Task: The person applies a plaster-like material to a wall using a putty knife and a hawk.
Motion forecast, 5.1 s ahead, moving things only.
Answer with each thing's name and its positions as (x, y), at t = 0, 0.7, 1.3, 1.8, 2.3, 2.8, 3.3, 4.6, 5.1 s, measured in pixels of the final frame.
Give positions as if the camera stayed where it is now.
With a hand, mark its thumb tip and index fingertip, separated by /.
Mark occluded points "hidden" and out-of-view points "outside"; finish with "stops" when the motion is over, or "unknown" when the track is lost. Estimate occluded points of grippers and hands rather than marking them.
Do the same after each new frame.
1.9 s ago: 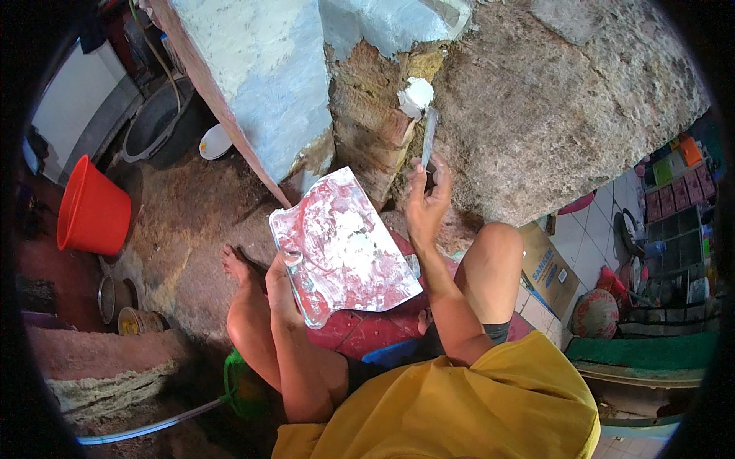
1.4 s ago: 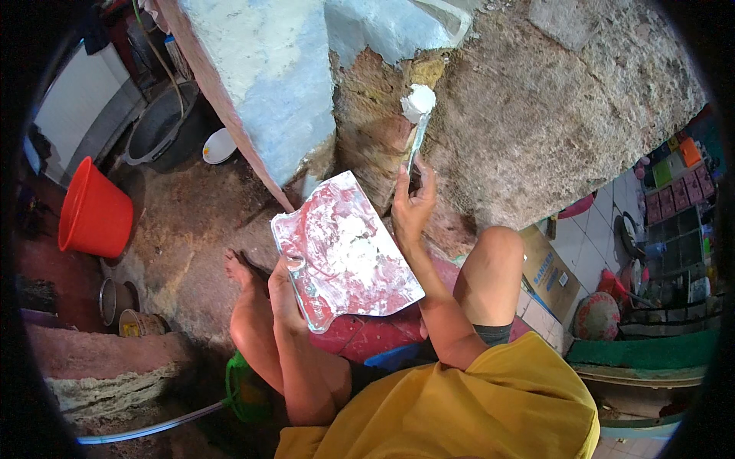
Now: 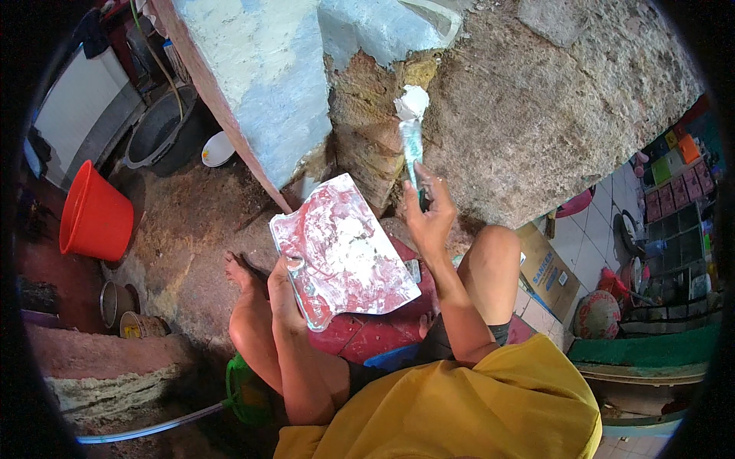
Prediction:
red plaster-covered dustpan used as a hawk: (342, 254) (343, 252) (342, 252) (343, 252) (344, 252) (341, 251) (341, 248) (326, 229) (324, 238)
putty knife with green handle: (415, 160) (422, 151) (420, 149) (420, 149) (418, 148) (424, 148) (424, 186) (433, 259) (450, 213)
left hand: (299, 259)/(311, 240) (300, 259)/(311, 242) (300, 258)/(312, 241) (300, 258)/(312, 241) (302, 257)/(316, 238) (300, 258)/(311, 240) (300, 258)/(311, 238) (297, 262)/(301, 237) (284, 250)/(297, 230)
right hand: (411, 184)/(417, 166) (420, 177)/(426, 157) (419, 173)/(425, 154) (421, 171)/(428, 151) (420, 174)/(423, 153) (425, 175)/(431, 152) (424, 209)/(426, 190) (442, 264)/(431, 236) (459, 226)/(452, 203)

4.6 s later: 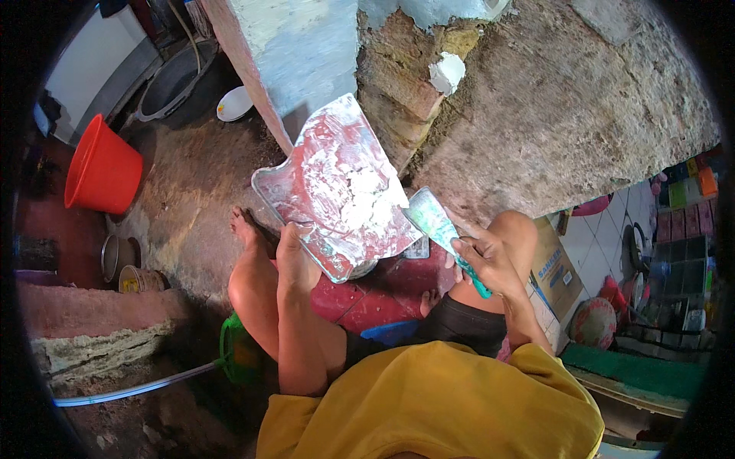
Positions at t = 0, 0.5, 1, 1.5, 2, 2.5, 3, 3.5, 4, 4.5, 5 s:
red plaster-covered dustpan used as a hawk: (338, 192) (335, 202) (323, 202) (327, 200) (328, 200) (328, 200) (328, 199) (329, 197) (328, 198) (362, 222) (351, 217)
putty knife with green handle: (446, 238) (470, 192) (446, 135) (445, 128) (448, 131) (448, 133) (458, 133) (488, 123) (500, 115) (445, 209) (464, 207)
left hand: (303, 224)/(310, 198) (291, 210)/(306, 190) (280, 213)/(291, 190) (285, 212)/(296, 190) (285, 212)/(299, 190) (284, 212)/(298, 191) (286, 211)/(301, 191) (291, 208)/(305, 189) (292, 209)/(306, 192) (310, 223)/(330, 204) (298, 230)/(316, 210)
right hand: (455, 244)/(447, 213) (477, 206)/(473, 182) (442, 162)/(451, 137) (441, 152)/(449, 126) (448, 159)/(455, 131) (447, 160)/(452, 135) (463, 159)/(464, 135) (510, 143)/(486, 106) (520, 136)/(498, 101) (458, 230)/(442, 193) (468, 229)/(457, 191)

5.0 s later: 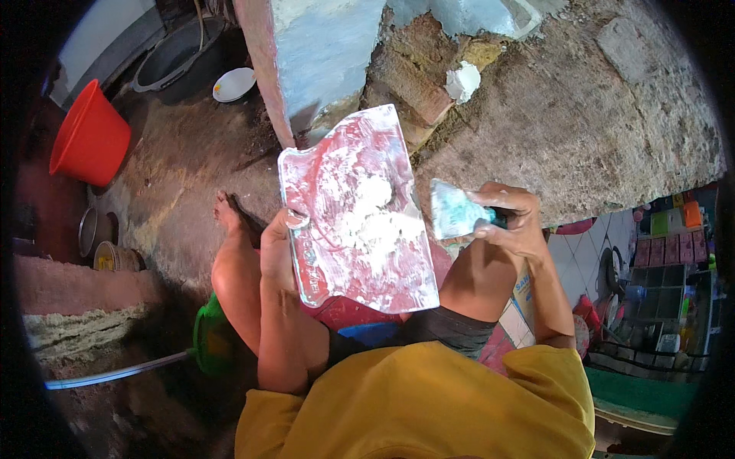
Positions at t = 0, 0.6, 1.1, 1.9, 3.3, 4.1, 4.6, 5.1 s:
red plaster-covered dustpan used as a hawk: (356, 211) (332, 192) stops
putty knife with green handle: (471, 213) (492, 136) (500, 126) (507, 109) (507, 108) (514, 112) (497, 104) (505, 91)
left hand: (299, 218)/(320, 199) (273, 201)/(296, 178) (281, 204)/(302, 179) (280, 206)/(305, 181) (286, 203)/(307, 182) (286, 203)/(310, 185) (288, 201)/(311, 183) (288, 198)/(314, 181)
right hand: (472, 235)/(466, 197) (509, 161)/(500, 130) (524, 145)/(502, 112) (535, 122)/(510, 94) (531, 123)/(508, 92) (539, 131)/(520, 100) (519, 112)/(495, 92) (532, 101)/(505, 75)

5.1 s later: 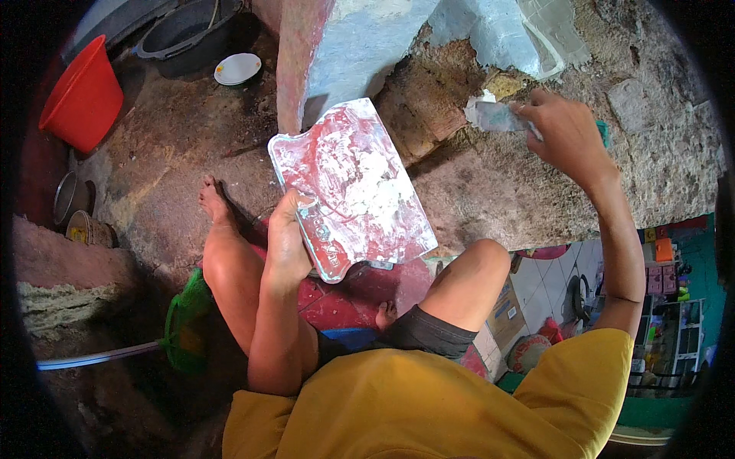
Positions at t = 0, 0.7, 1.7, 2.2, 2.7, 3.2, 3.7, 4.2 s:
putty knife with green handle: (518, 120) (515, 120) (522, 120) (517, 111) (522, 123) (507, 125) (516, 118) (541, 130)
right hand: (540, 133)/(520, 107) (538, 128)/(517, 104) (540, 130)/(520, 105) (534, 118)/(517, 96) (542, 134)/(522, 109) (521, 132)/(502, 112) (540, 131)/(521, 105) (549, 162)/(550, 129)

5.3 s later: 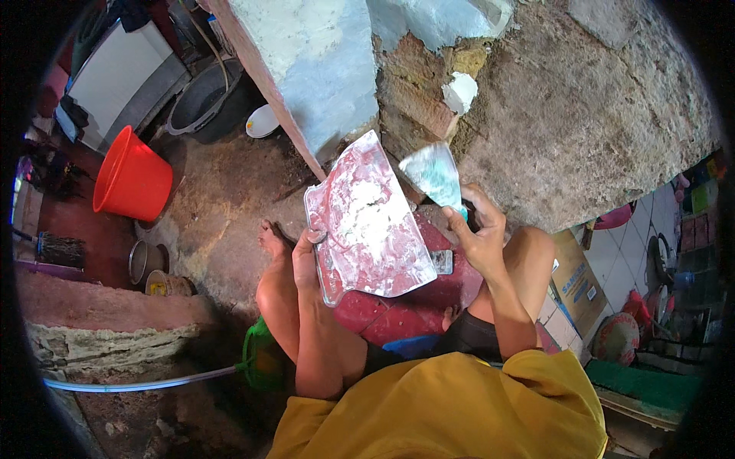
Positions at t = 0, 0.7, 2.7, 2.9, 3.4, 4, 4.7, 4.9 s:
red plaster-covered dustpan used as a hawk: (364, 224) (335, 224) (349, 224) (347, 224) (347, 225) (349, 225) (336, 221) (324, 217)
putty knife with green handle: (443, 189) (474, 202) (465, 155) (455, 155) (455, 157) (460, 150) (458, 172) (455, 173)
left hand: (320, 233)/(337, 211) (290, 233)/(294, 209) (304, 231)/(316, 211) (299, 230)/(312, 212) (299, 229)/(312, 212) (302, 231)/(316, 212) (295, 230)/(303, 214) (287, 226)/(296, 211)
right hand: (446, 213)/(446, 188) (474, 219)/(493, 194) (461, 162)/(469, 145) (454, 161)/(460, 142) (460, 159)/(460, 141) (453, 161)/(472, 143) (467, 172)/(446, 179) (467, 168)/(442, 176)

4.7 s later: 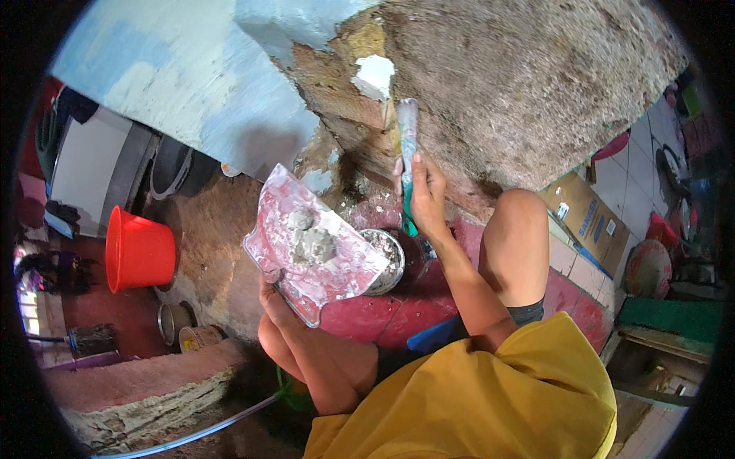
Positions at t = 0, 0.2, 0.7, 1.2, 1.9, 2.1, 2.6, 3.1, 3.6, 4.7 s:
red plaster-covered dustpan used as a hawk: (308, 244) (297, 244) (293, 245) (297, 244) (303, 243) (311, 248) (358, 274) (374, 288) (334, 250) (320, 250)
putty knife with green handle: (409, 158) (403, 162) (391, 154) (386, 152) (409, 170) (433, 237) (455, 253) (461, 273) (456, 186) (402, 138)
left hand: (271, 267)/(277, 247) (264, 265)/(271, 246) (264, 265)/(269, 243) (266, 264)/(272, 240) (267, 262)/(280, 241) (276, 258)/(291, 240) (318, 273)/(331, 266) (329, 279)/(340, 275) (293, 261)/(305, 247) (282, 263)/(296, 242)
right hand: (418, 156)/(400, 170) (414, 153)/(391, 170) (401, 148)/(378, 152) (383, 154)/(383, 129) (414, 182)/(403, 178) (448, 225)/(432, 222) (472, 240)/(456, 238) (467, 264)/(451, 262) (468, 203)/(454, 171) (415, 156)/(409, 123)

